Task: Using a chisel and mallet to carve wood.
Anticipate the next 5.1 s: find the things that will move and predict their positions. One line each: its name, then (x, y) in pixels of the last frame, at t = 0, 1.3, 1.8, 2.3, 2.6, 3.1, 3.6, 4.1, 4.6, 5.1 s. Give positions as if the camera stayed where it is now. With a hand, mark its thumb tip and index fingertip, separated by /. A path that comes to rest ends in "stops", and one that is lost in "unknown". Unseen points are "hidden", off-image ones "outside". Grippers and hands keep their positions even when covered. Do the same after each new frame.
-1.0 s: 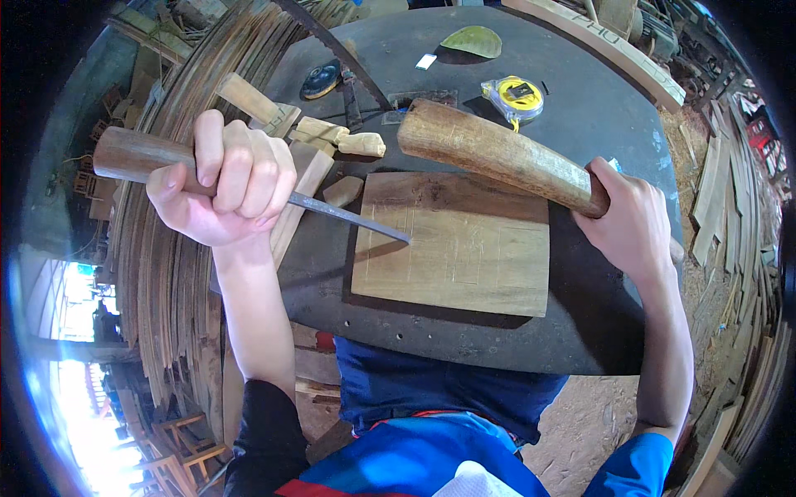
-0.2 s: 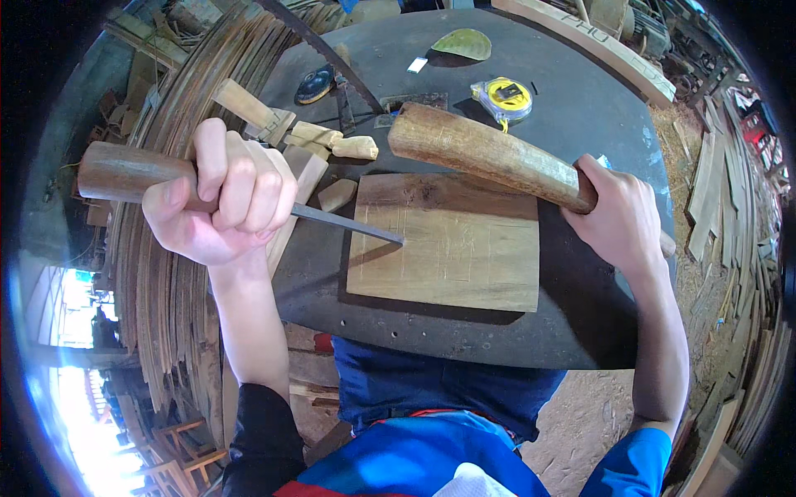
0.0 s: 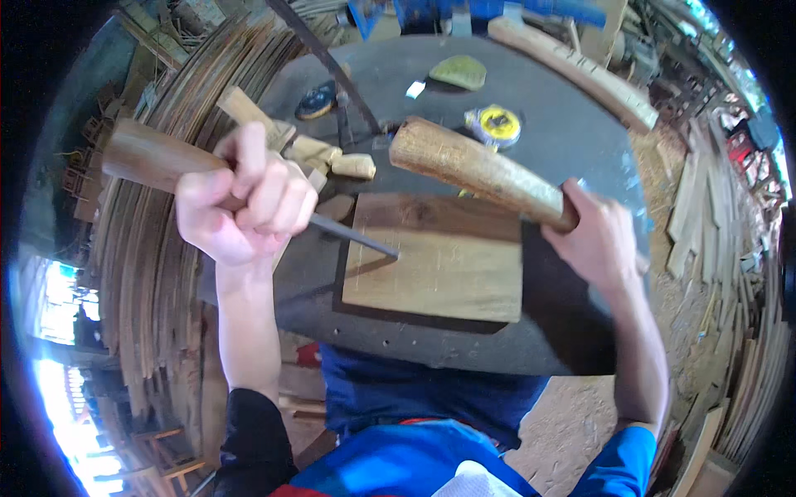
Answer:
wood-handled chisel: (249, 193) (395, 123) (440, 130) (255, 248) (250, 338) (246, 350) (229, 331) (207, 328) (225, 312) (236, 263)
wooden club mallet: (491, 178) hidden hidden (582, 179) (523, 149) (528, 153) (578, 128) (579, 141) stops
left hand: (226, 172)/(233, 193) (437, 139)/(434, 178) (487, 164)/(472, 191) (319, 272)/(309, 274) (217, 341)/(238, 337) (193, 372)/(222, 361) (161, 329)/(189, 350) (144, 344)/(171, 353) (183, 340)/(212, 332) (202, 290)/(230, 285)

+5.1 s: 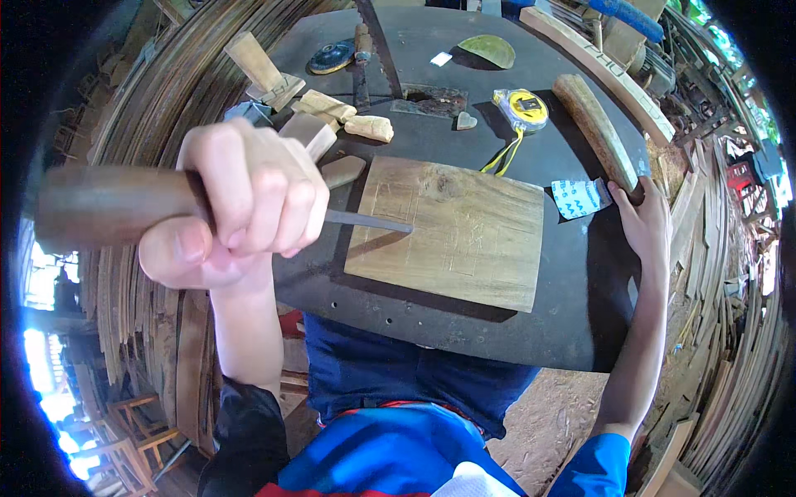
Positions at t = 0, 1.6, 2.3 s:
wood-handled chisel: (236, 209) (283, 129) (441, 104)
left hand: (184, 245)/(222, 240) (276, 68)/(279, 127) (516, 151)/(474, 159)
right hand: (616, 184)/(637, 186) (613, 183)/(633, 184) (767, 298)/(749, 252)

